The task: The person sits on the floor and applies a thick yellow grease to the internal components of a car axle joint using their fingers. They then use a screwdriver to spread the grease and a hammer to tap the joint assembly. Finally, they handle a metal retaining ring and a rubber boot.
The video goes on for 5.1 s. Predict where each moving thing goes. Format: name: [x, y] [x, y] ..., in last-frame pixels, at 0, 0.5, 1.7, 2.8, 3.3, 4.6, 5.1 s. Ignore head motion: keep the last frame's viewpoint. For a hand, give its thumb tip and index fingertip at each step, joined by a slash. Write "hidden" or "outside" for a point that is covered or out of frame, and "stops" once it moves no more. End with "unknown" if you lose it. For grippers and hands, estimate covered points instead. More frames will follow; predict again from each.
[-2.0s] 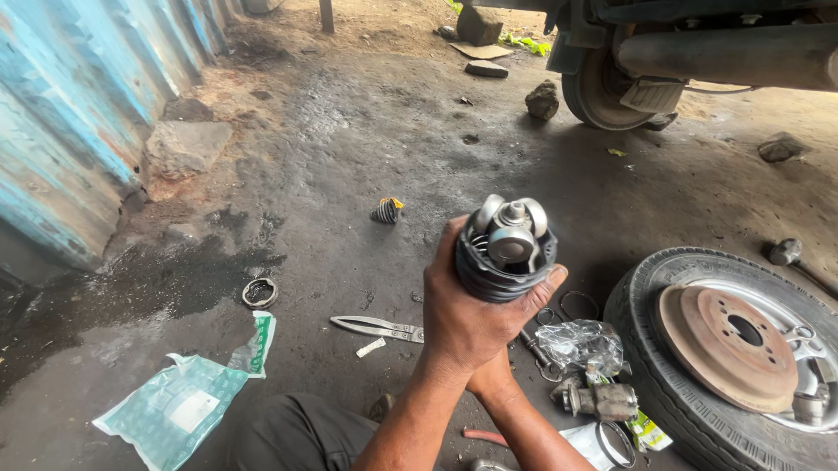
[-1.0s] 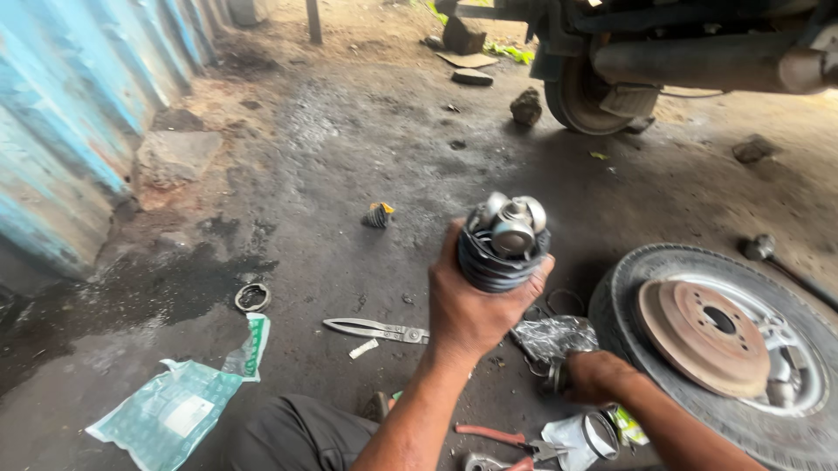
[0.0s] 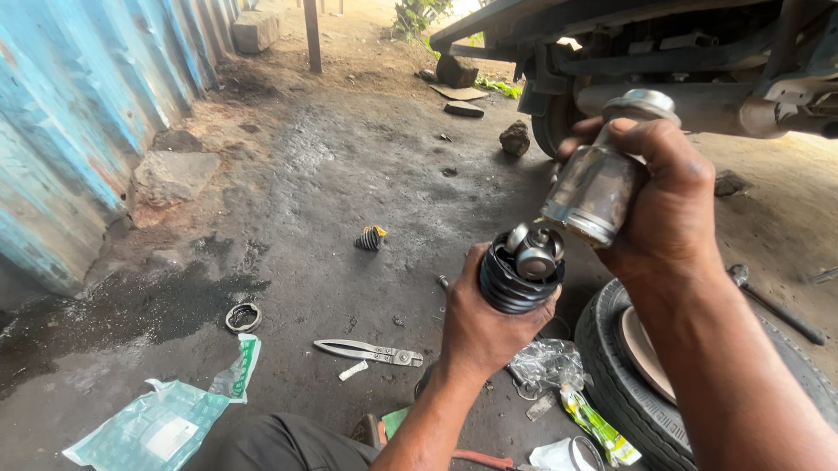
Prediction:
axle shaft with black rubber boots and tripod joint: [519, 284] [522, 283] [518, 301] [488, 277] [452, 270] [470, 279] [473, 270]
cylindrical metal joint housing: [605, 177] [569, 188] [511, 212] [468, 192] [404, 173] [395, 189] [441, 181]
left hand: [560, 293]/[519, 257] [565, 285]/[527, 256] [568, 293]/[510, 238] [529, 287]/[497, 236] [496, 267]/[464, 216] [517, 257]/[458, 217] [532, 268]/[476, 206]
right hand: [624, 126]/[610, 112] [572, 160]/[588, 112] [536, 198]/[574, 129] [450, 89]/[451, 120] [421, 108]/[421, 131] [451, 118]/[451, 149] [463, 108]/[455, 129]

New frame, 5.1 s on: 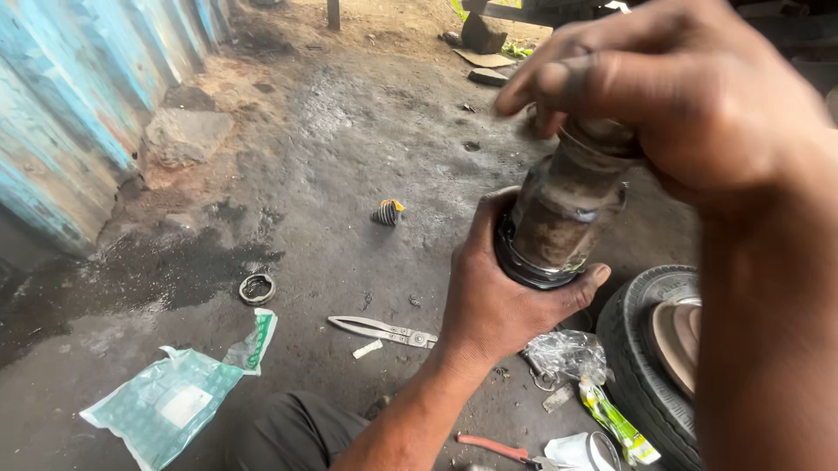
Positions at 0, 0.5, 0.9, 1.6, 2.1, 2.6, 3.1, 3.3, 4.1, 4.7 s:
axle shaft with black rubber boots and tripod joint: [530, 273] [523, 236] [516, 242] [538, 298] [549, 256] [594, 280] [577, 280] [575, 276] [580, 258] [521, 246]
cylindrical metal joint housing: [571, 194] [557, 173] [548, 179] [585, 230] [586, 182] [642, 216] [599, 234] [613, 229] [630, 185] [550, 181]
left hand: [605, 277]/[537, 200] [577, 230]/[531, 174] [565, 232]/[513, 186] [600, 323]/[556, 214] [603, 247]/[512, 191] [649, 312]/[618, 226] [631, 296]/[603, 228] [626, 289]/[599, 219] [649, 279]/[571, 186] [546, 274]/[544, 190]
right hand: [564, 84]/[539, 110] [542, 37]/[565, 111] [525, 60]/[549, 123] [629, 121]/[657, 157] [620, 83]/[614, 74] [659, 80]/[653, 127] [607, 133]/[614, 158] [630, 125]/[620, 159] [639, 80]/[616, 95] [516, 64]/[529, 96]

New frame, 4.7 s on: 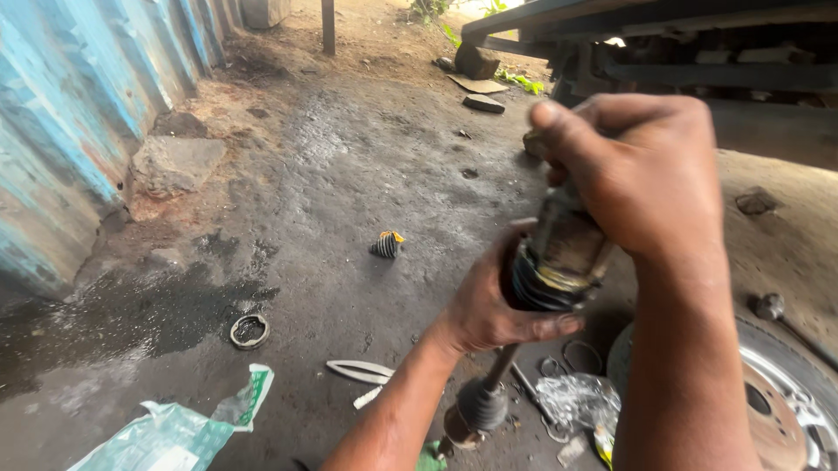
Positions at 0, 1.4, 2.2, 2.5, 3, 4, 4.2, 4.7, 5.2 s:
axle shaft with black rubber boots and tripod joint: [537, 296] [533, 309] [574, 317] [537, 312] [554, 300] [499, 296] [508, 296] [550, 345] [520, 283]
cylindrical metal joint housing: [574, 233] [552, 277] [558, 277] [553, 272] [549, 270] [531, 249] [542, 254] [576, 299] [547, 230]
left hand: [568, 332]/[558, 234] [589, 318]/[534, 256] [622, 343]/[579, 271] [541, 363]/[590, 301] [586, 292]/[565, 259] [543, 305]/[519, 238] [550, 312]/[532, 233] [580, 396]/[605, 300] [550, 322]/[550, 240]
right hand: [541, 111]/[551, 142] [569, 190]/[564, 201] [564, 194]/[558, 206] [559, 191]/[553, 205] [556, 191]/[550, 205] [555, 166]/[549, 182] [549, 162]/[540, 178] [578, 177]/[562, 196] [549, 108]/[554, 158]

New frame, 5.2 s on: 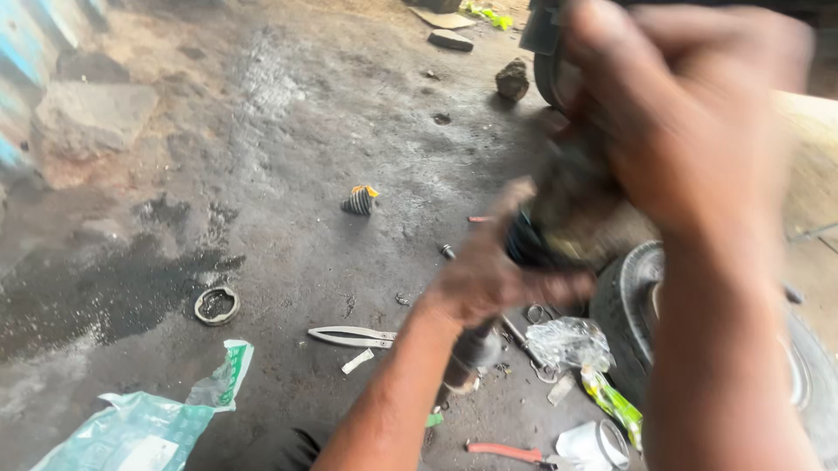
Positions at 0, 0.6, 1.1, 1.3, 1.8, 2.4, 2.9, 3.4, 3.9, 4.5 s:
axle shaft with black rubber boots and tripod joint: [534, 251] [548, 252] [587, 282] [590, 279] [603, 276] [604, 307] [617, 348] [591, 336] [630, 344] [680, 309]
cylindrical metal joint housing: [583, 190] [600, 175] [673, 198] [724, 187] [704, 193] [730, 233] [749, 285] [718, 278] [725, 277] [801, 259]
left hand: [580, 296]/[561, 200] [631, 251]/[566, 207] [659, 283]/[605, 236] [658, 287]/[613, 240] [685, 283]/[621, 236] [667, 318]/[623, 250] [660, 384]/[670, 285] [661, 357]/[626, 261] [625, 308]/[629, 264] [803, 373]/[701, 229]
right hand: [599, 29]/[590, 99] [596, 13]/[573, 47] [669, 88]/[614, 69] [771, 63]/[665, 43] [713, 35]/[672, 64] [778, 46]/[711, 101] [768, 104]/[704, 144] [719, 96]/[667, 146] [741, 101]/[675, 144] outside/[811, 141]

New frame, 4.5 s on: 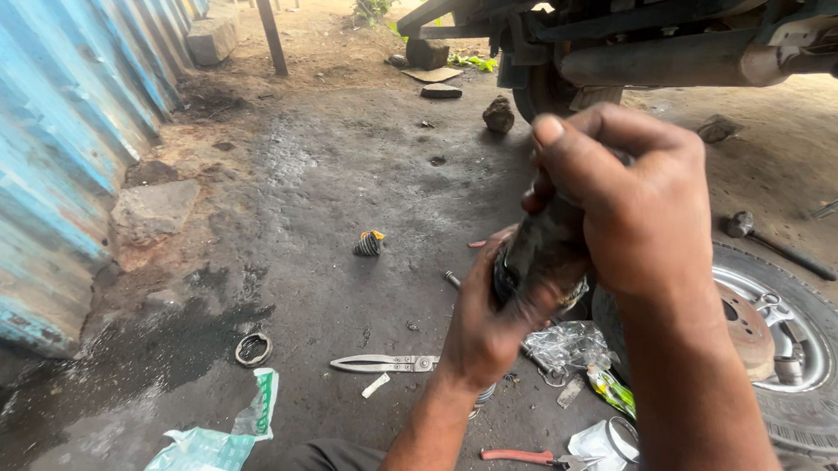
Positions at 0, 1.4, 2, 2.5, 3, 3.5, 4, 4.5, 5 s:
axle shaft with black rubber boots and tripod joint: [511, 285] [497, 283] [499, 280] [508, 277] [473, 281] [462, 282] [467, 292] [490, 303] [485, 277]
cylindrical metal joint housing: [550, 238] [520, 235] [511, 216] [515, 208] [449, 216] [647, 307] [676, 321] [704, 289] [699, 311]
left hand: [558, 313]/[542, 227] [532, 292]/[502, 213] [544, 312]/[507, 242] [552, 294]/[521, 242] [513, 301]/[497, 239] [486, 276]/[484, 230] [492, 276]/[471, 237] [480, 335]/[523, 247] [494, 282]/[507, 240]
right hand: [545, 126]/[543, 162] [508, 130]/[498, 155] [477, 113]/[471, 135] [467, 79]/[481, 129] [416, 120]/[447, 166] [633, 219]/[633, 246] [652, 246]/[653, 271] [665, 241]/[665, 265] [681, 238]/[680, 261]

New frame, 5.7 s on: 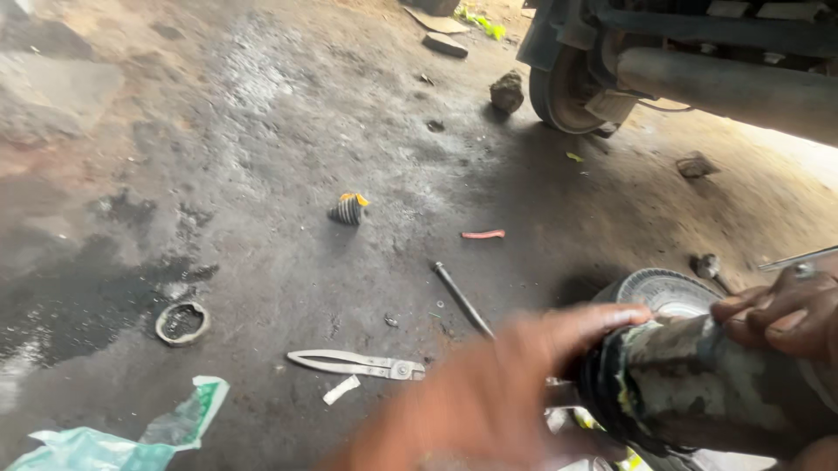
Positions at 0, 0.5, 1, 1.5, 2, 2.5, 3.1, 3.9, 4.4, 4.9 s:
axle shaft with black rubber boots and tripod joint: [606, 390] [622, 353] [633, 341] [654, 392] outside [770, 392] [782, 406] outside outside [647, 437]
cylindrical metal joint housing: [727, 386] [737, 359] [763, 276] outside outside outside outside hidden [756, 366] [553, 395]
left hand: [620, 453]/[639, 325] [686, 363]/[663, 291] [701, 377]/[603, 271] [746, 436]/[675, 317] outside/[782, 372] outside/[778, 299] outside/[773, 315] outside outside [729, 458]/[652, 349]
right hand: [738, 268]/[726, 289] [762, 238]/[725, 265] [826, 128]/[747, 144] outside/[837, 159] outside outside outside unknown

